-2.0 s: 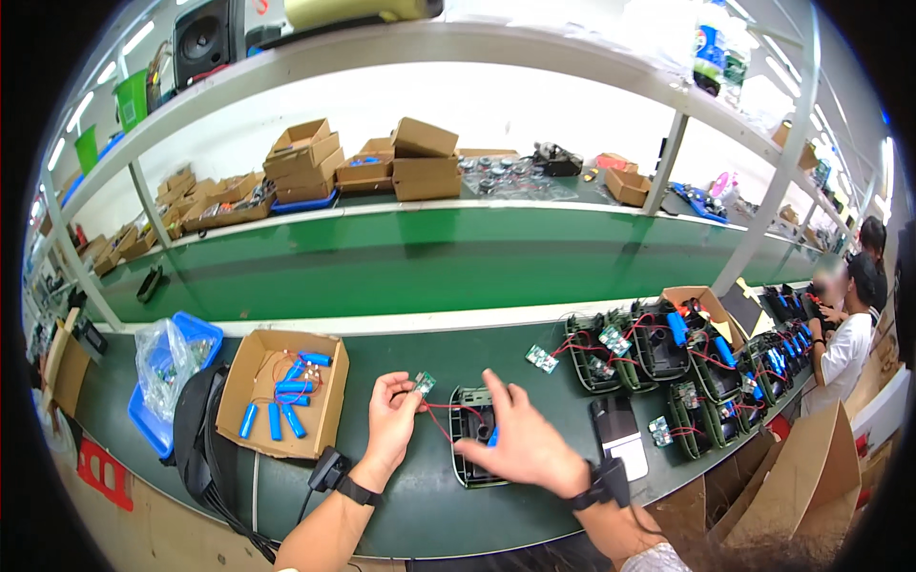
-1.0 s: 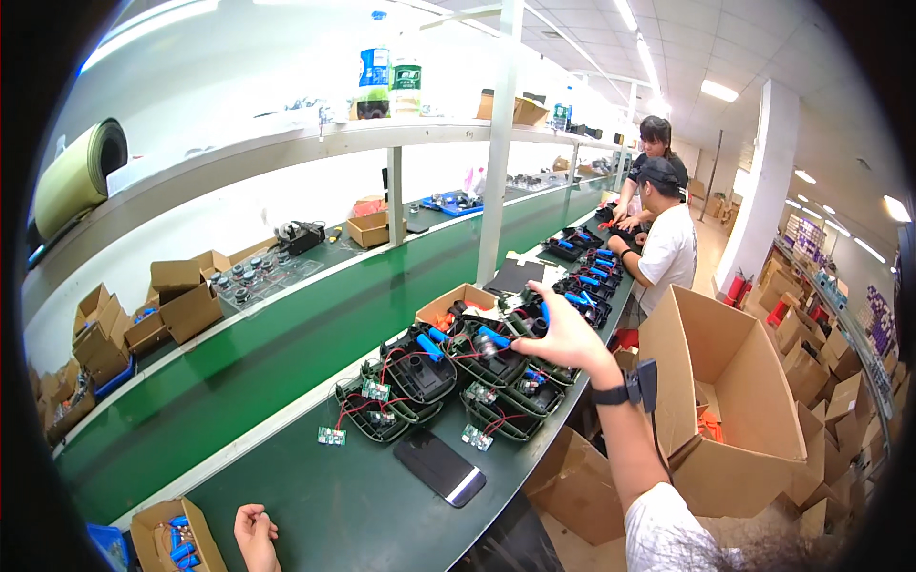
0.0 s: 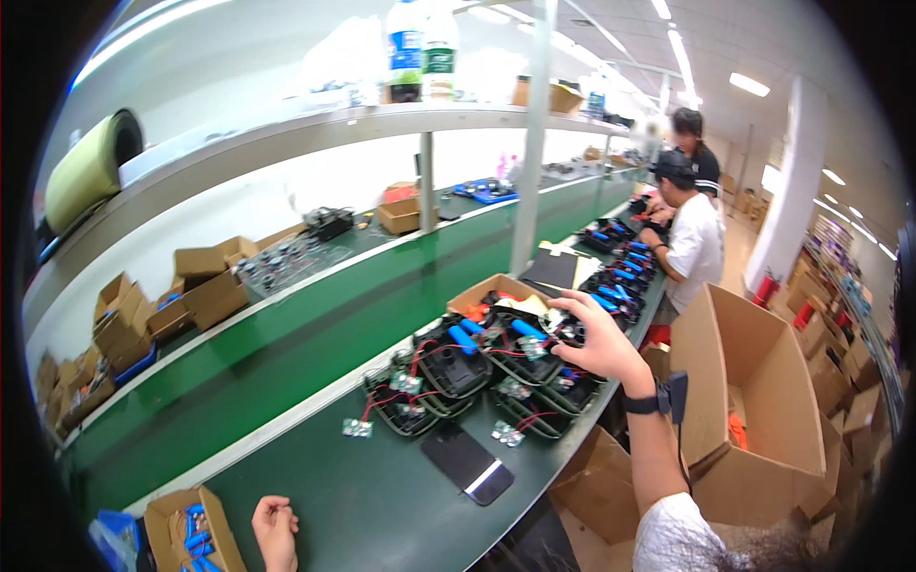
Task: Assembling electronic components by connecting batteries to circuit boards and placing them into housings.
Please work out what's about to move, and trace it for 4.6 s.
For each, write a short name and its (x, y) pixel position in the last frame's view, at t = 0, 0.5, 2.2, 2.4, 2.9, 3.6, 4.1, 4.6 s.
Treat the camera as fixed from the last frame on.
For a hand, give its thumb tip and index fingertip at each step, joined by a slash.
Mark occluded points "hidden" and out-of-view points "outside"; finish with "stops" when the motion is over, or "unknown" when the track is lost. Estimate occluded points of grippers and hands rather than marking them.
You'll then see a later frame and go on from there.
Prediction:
dark green housing with battery fitted: (572, 333) hidden hidden hidden (594, 334) stops
left hand: (286, 510)/(286, 503) (315, 499)/(317, 493) (140, 556)/(133, 551) (144, 560)/(135, 551) unknown
right hand: (560, 349)/(555, 304) (339, 518)/(322, 499) (345, 522)/(333, 508) (352, 497)/(338, 492) (344, 529)/(333, 517) (343, 528)/(334, 517) (338, 531)/(328, 519) (314, 531)/(305, 509)

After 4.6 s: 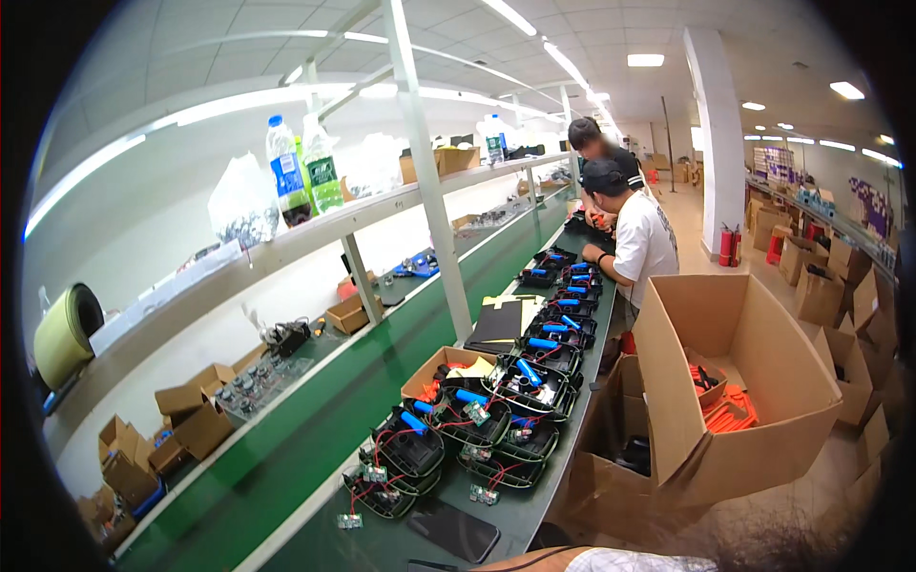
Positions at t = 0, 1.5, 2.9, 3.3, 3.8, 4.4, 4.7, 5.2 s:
right hand: outside outside outside outside (405, 557)/(392, 529) (462, 537)/(457, 493) (468, 536)/(457, 490) (493, 530)/(490, 524)

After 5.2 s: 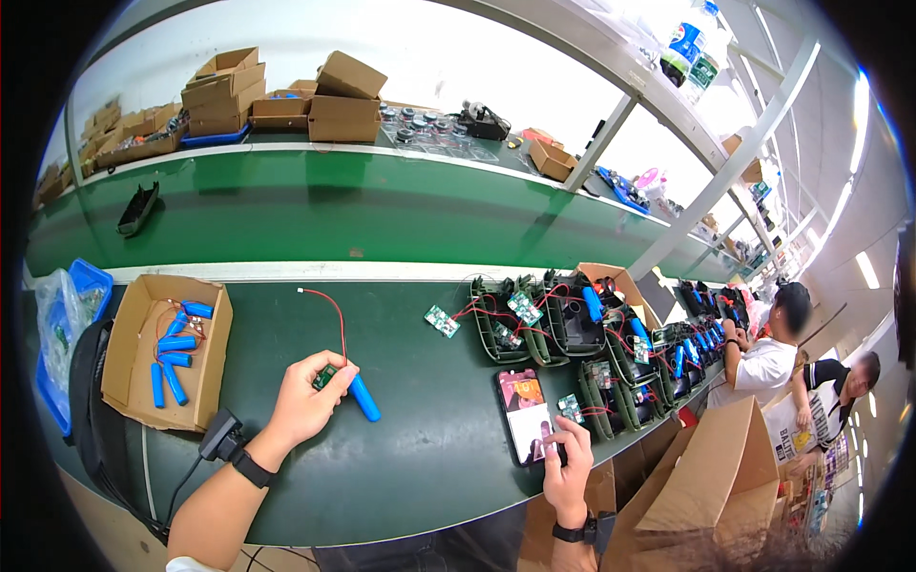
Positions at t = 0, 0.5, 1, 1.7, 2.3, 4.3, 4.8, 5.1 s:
blue battery with red wire: (364, 398) (363, 396) (367, 398) (365, 400) (372, 400) hidden (407, 366) (400, 368)
right hand: (546, 448)/(548, 440) (551, 440)/(557, 422) (527, 416)/(548, 393) (507, 438)/(551, 392) (524, 429)/(557, 388) (376, 378)/(381, 365) (387, 374)/(394, 362) (385, 375)/(381, 364)

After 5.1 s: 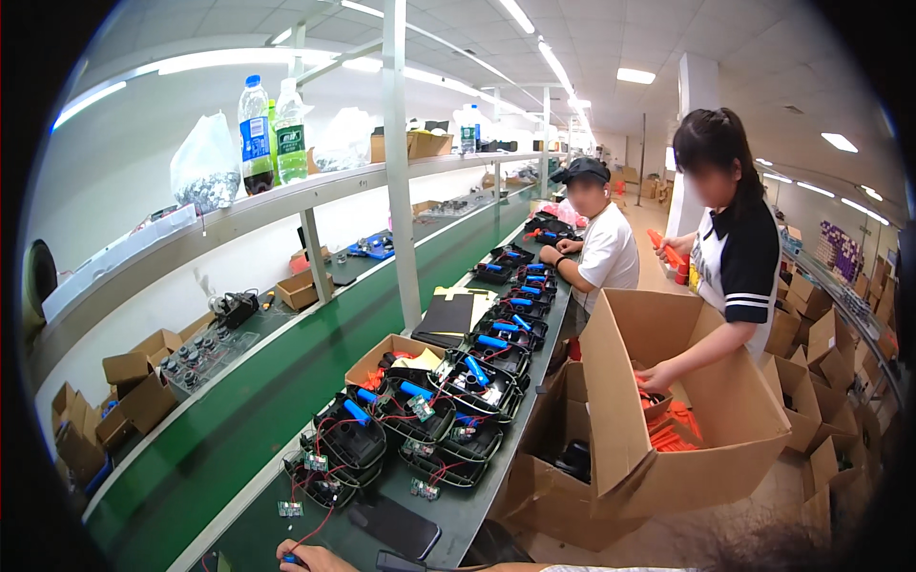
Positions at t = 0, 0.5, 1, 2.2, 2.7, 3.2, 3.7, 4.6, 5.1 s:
right hand: (285, 571)/(282, 564) outside/(277, 562) (285, 561)/(283, 554) outside/(298, 567) outside outside outside outside/(312, 567) (315, 570)/(314, 564)

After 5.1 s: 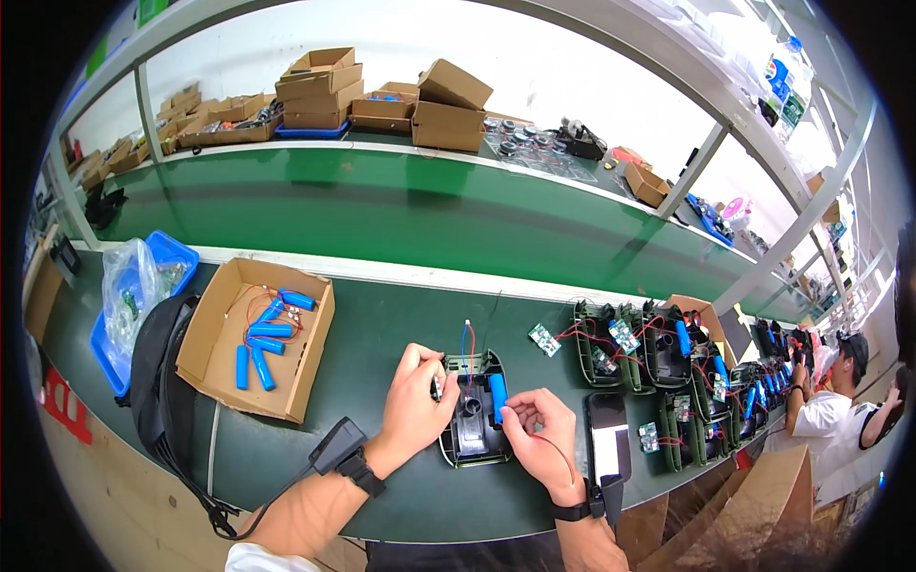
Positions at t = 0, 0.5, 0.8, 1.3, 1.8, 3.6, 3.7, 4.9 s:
dark green plastic housing: (474, 409) (470, 410) (463, 410) (422, 389) (421, 397) (476, 415) stops
small green circuit board: (437, 388) (435, 387) (417, 382) (367, 354) hidden (473, 377) stops
left hand: (454, 377)/(437, 387) (454, 377)/(438, 383) (439, 375)/(427, 378) (381, 353)/(384, 337) (389, 360)/(393, 346) (474, 404)/(476, 393) stops
right hand: (505, 410)/(512, 405) (496, 411)/(504, 405) (491, 408)/(499, 399) (500, 370)/(485, 342) (479, 373)/(466, 366) (491, 388)/(493, 386) stops

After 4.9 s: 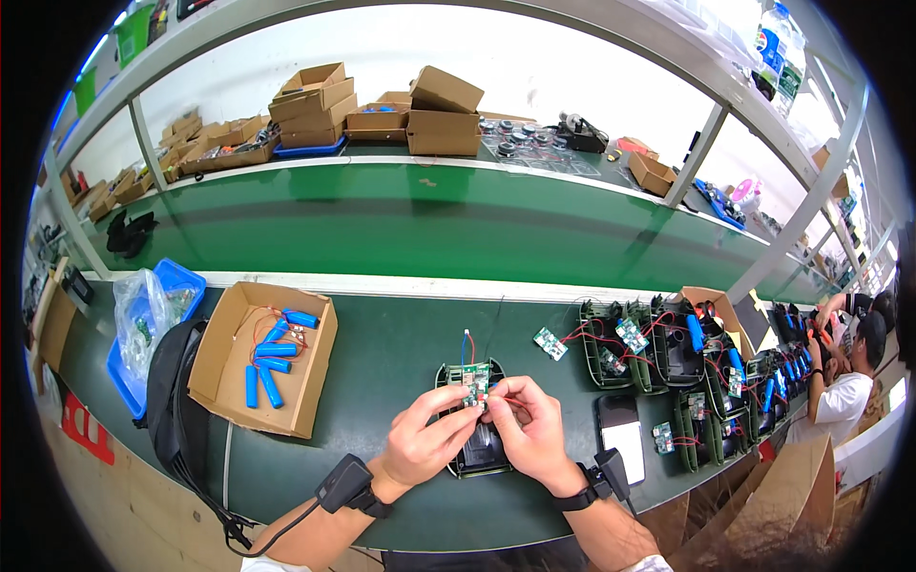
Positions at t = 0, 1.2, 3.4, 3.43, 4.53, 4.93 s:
small green circuit board: (475, 389) (478, 399) (446, 352) (449, 354) (475, 375) (477, 377)
left hand: (472, 416)/(479, 408) (472, 414)/(469, 386) (437, 374)/(426, 354) (441, 377)/(430, 357) (469, 403)/(463, 377) (469, 403)/(465, 375)
right hand: (489, 401)/(491, 396) (488, 418)/(483, 398) (495, 369)/(500, 366) (498, 371)/(503, 365) (480, 401)/(488, 400) (480, 401)/(488, 399)

